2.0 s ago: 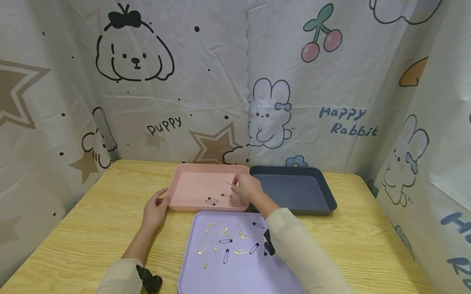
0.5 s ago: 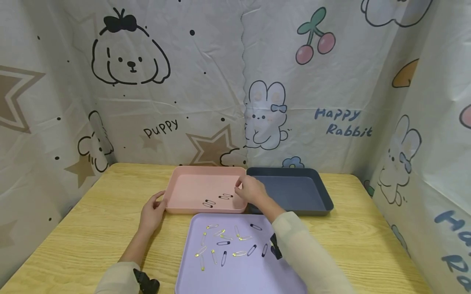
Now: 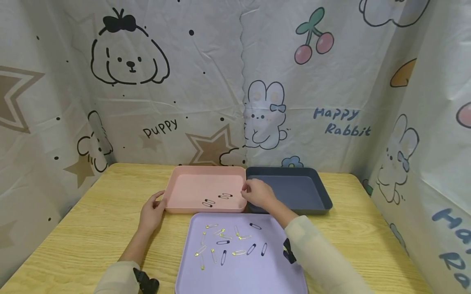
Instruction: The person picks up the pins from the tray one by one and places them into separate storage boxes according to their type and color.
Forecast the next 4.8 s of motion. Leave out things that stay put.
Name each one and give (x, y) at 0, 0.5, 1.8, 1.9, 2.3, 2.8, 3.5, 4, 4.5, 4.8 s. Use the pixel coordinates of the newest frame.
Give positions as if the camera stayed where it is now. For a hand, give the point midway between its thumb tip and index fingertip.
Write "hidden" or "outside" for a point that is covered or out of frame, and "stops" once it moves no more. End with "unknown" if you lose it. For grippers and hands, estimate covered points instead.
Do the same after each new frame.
black safety pin: (255, 225) (255, 225) (255, 225) (255, 226) (253, 225) (249, 215) (237, 194) (233, 185) (230, 183) (229, 182)
right hand: (242, 191) (247, 197) (258, 223) (258, 225) (257, 224) (254, 216) (242, 196) (238, 187) (235, 186) (234, 185)

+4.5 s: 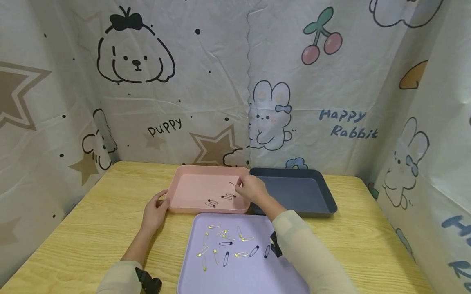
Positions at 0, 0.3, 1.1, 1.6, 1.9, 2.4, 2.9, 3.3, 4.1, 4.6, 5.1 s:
right hand: (238, 186) (238, 186) (236, 187) (236, 185) (237, 183) (240, 186) (246, 191) (251, 197) (259, 217) (264, 235) (269, 246)

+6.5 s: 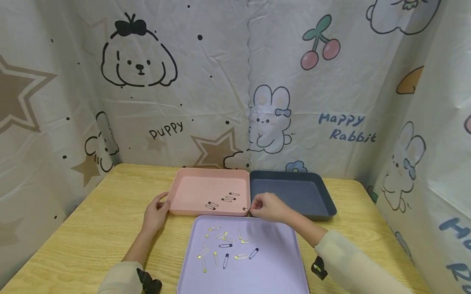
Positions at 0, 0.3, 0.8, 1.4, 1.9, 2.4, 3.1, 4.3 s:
black safety pin: (247, 210) (236, 199) (226, 188) (219, 185) (215, 185) (214, 188) (214, 190) (210, 197)
right hand: (252, 210) (241, 200) (230, 190) (224, 188) (220, 188) (218, 189) (218, 192) (219, 187)

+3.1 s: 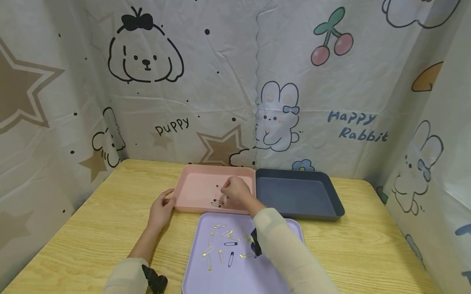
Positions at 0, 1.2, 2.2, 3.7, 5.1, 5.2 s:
black safety pin: (259, 253) (259, 253) (259, 253) (259, 253) (253, 215) (251, 205)
right hand: (224, 190) (225, 185) (232, 193) (259, 239) (257, 211) (256, 205)

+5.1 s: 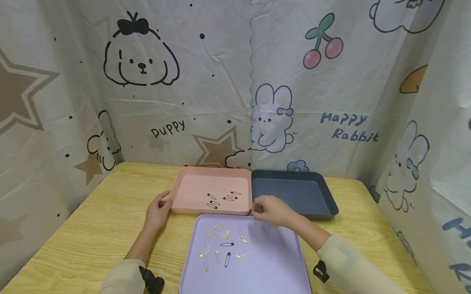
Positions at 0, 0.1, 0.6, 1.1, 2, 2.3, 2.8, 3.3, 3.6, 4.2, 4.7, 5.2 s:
black safety pin: (249, 215) (247, 205) (242, 184) (237, 177) (234, 179) (234, 179) (234, 179) (233, 189) stops
right hand: (253, 211) (251, 205) (246, 185) (240, 178) (237, 179) (237, 180) (237, 180) (237, 180) (238, 180) (244, 186) (245, 195) (241, 211)

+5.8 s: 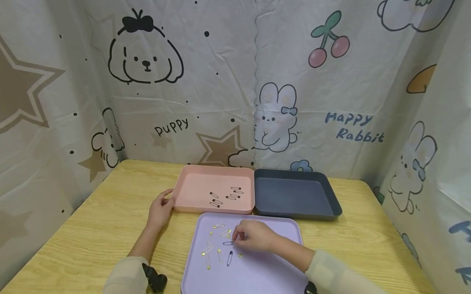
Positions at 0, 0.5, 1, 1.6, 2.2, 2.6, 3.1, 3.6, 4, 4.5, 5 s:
black safety pin: (229, 243) (229, 243) (230, 233) (231, 197) (225, 182) (225, 179) (223, 182) (222, 190) stops
right hand: (235, 239) (234, 242) (235, 231) (236, 197) (229, 182) (230, 180) (226, 183) (225, 185) (226, 182) (227, 183) (225, 194)

